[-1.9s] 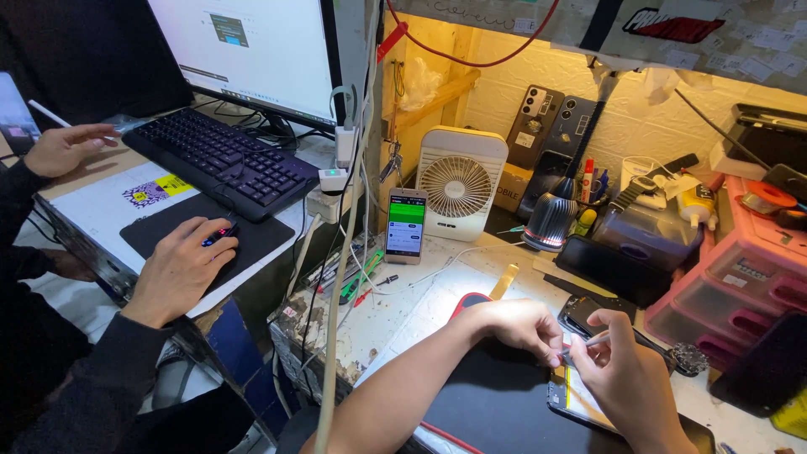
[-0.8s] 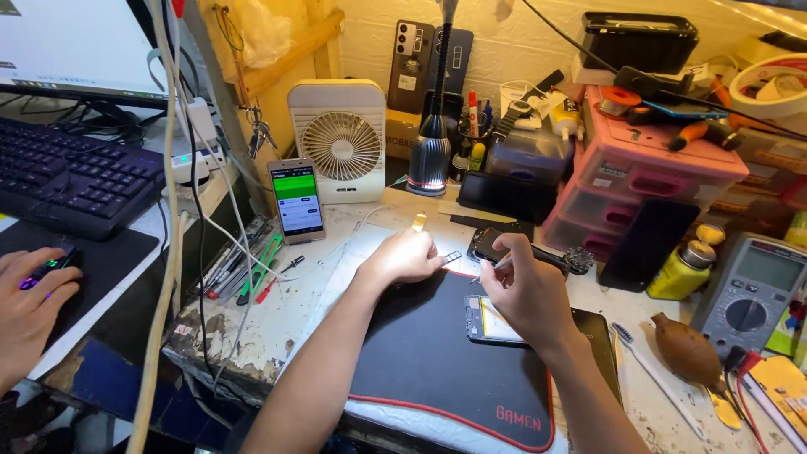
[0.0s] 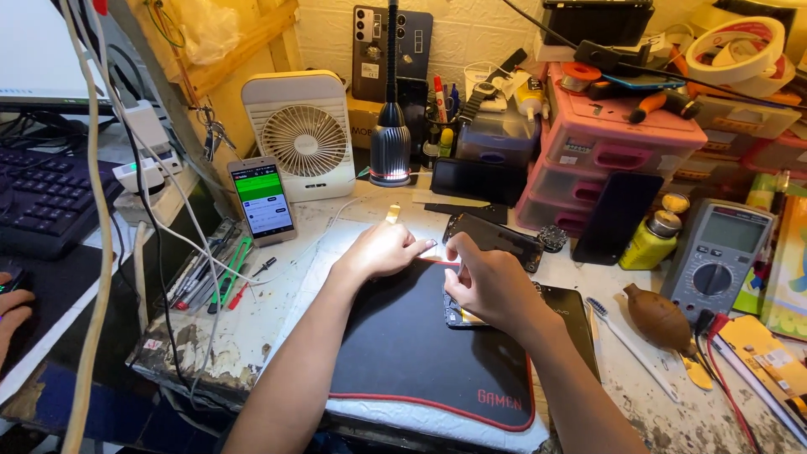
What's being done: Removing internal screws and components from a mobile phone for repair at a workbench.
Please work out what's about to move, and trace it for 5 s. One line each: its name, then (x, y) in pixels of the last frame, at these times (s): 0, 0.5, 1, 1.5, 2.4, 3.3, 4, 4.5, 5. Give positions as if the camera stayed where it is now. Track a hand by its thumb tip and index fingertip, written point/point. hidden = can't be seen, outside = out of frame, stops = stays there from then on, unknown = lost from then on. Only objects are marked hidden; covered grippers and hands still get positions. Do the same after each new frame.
left hand: (426, 243)/(408, 269) (425, 246)/(407, 269) (425, 246)/(406, 270) (426, 247)/(407, 270) (440, 301)/(445, 307) (449, 317)/(445, 303) (449, 312)/(443, 304) (450, 311)/(449, 303) (454, 294)/(449, 293)
right hand: (454, 282)/(446, 257) (453, 285)/(444, 259) (454, 285)/(444, 258) (452, 283)/(449, 265) (444, 288)/(458, 271) (445, 286)/(459, 272) (445, 284)/(459, 272) (448, 276)/(462, 262) (456, 278)/(450, 261)

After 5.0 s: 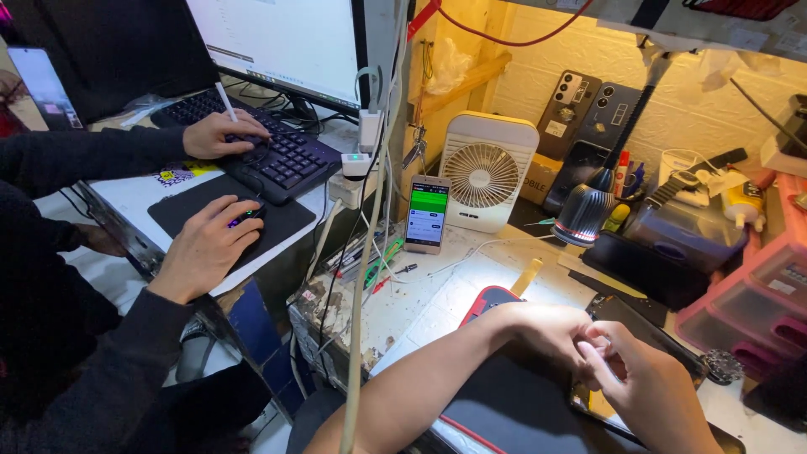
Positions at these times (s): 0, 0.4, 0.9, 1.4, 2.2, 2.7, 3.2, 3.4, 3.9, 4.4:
left hand: (586, 372)/(579, 369) (587, 379)/(586, 375) (582, 374)/(589, 371) (579, 371)/(585, 368) (583, 370)/(585, 374) (581, 378)/(582, 370) (581, 373)/(577, 371) (580, 370)/(576, 370) (574, 330)/(568, 332) (570, 330)/(562, 332)
right hand: (591, 357)/(590, 337) (592, 355)/(590, 331) (589, 361)/(590, 341) (589, 366)/(591, 348) (589, 366)/(594, 344) (594, 367)/(593, 342) (615, 359)/(612, 332) (614, 355)/(614, 332) (602, 360)/(597, 338) (597, 364)/(593, 340)

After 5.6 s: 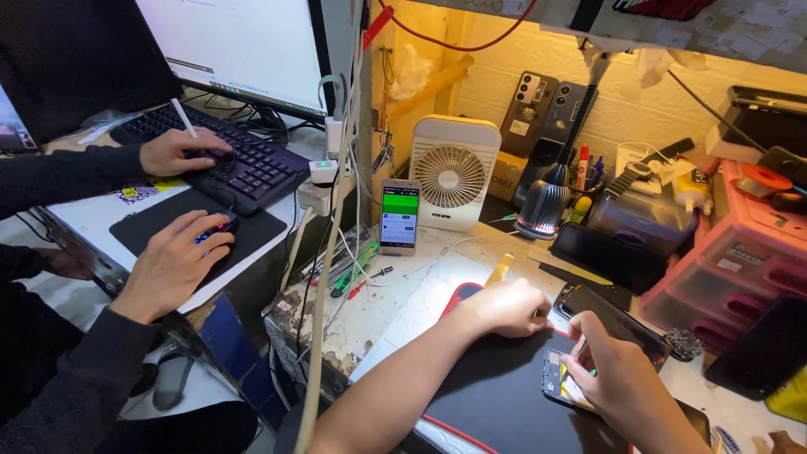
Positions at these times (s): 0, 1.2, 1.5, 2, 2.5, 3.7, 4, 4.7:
left hand: (548, 325)/(535, 326) (545, 325)/(534, 325) (569, 341)/(562, 345) (572, 367)/(575, 369) (562, 367)/(567, 367) (562, 367)/(574, 366) (566, 366)/(569, 367) (570, 361)/(562, 358)
right hand: (566, 365)/(575, 345) (550, 365)/(563, 339) (585, 353)/(567, 333) (581, 346)/(566, 322) (565, 358)/(560, 335) (567, 356)/(568, 349) (577, 361)/(571, 346) (601, 341)/(598, 330)

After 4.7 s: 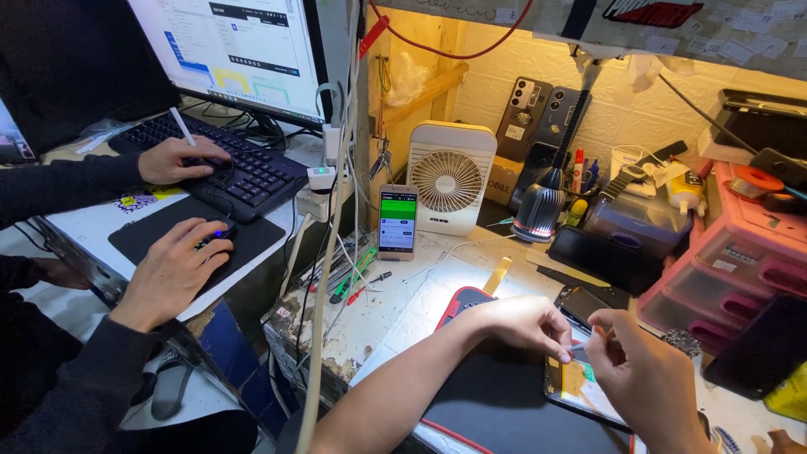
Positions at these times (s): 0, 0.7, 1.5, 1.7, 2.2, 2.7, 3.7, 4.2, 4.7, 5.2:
small precision screwdriver: (588, 344) (605, 335) (564, 353) (564, 352) (559, 355) (567, 366) (558, 359) (567, 365) stops
left hand: (568, 362)/(560, 359) (544, 314)/(521, 318) (532, 331)/(515, 327) (531, 330)/(512, 327) (544, 324)/(515, 328) (548, 322)/(520, 323) stops
right hand: (598, 341)/(595, 330) (604, 330)/(599, 324) (569, 353)/(559, 339) (566, 358)/(558, 341) (560, 364)/(553, 345) (554, 366)/(553, 339) (549, 376)/(549, 350) (570, 365)/(557, 342) (564, 369)/(552, 345) (568, 362)/(560, 345)

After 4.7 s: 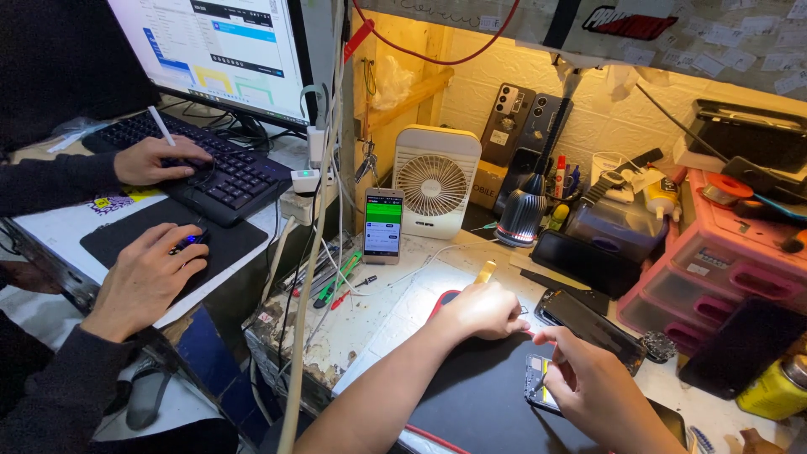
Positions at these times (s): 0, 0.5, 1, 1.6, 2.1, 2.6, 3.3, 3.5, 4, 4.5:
small precision screwdriver: (549, 368) (552, 365) (549, 371) (548, 370) (548, 371) (547, 370) (549, 364) (546, 363) (563, 352) (565, 349)
left hand: (527, 325)/(505, 328) (528, 324)/(506, 327) (528, 324)/(506, 328) (529, 324)/(506, 329) (528, 324)/(505, 328) (530, 328)/(512, 332) (542, 359)/(547, 369) (543, 369)/(542, 376) (534, 353)/(551, 355) (543, 357)/(539, 356)
right hand: (547, 372)/(535, 348) (550, 365)/(542, 348) (550, 361)/(544, 346) (548, 364)/(541, 348) (542, 361)/(541, 347) (548, 370)/(540, 349) (545, 372)/(538, 359) (533, 372)/(536, 357) (572, 353)/(568, 342) (577, 346)/(575, 337)

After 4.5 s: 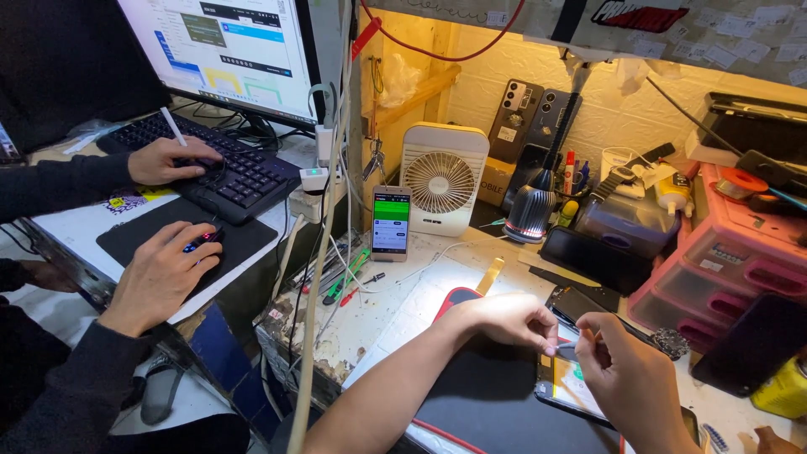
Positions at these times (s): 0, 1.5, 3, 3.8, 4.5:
small precision screwdriver: (574, 346) (574, 353) (567, 355) (566, 369) (565, 365)
left hand: (551, 354)/(548, 353) (527, 306)/(515, 313) (518, 316)/(505, 320) stops
right hand: (587, 343)/(584, 334) (584, 349)/(582, 332) (564, 359)/(551, 332) (555, 372)/(571, 356) (563, 365)/(540, 326)

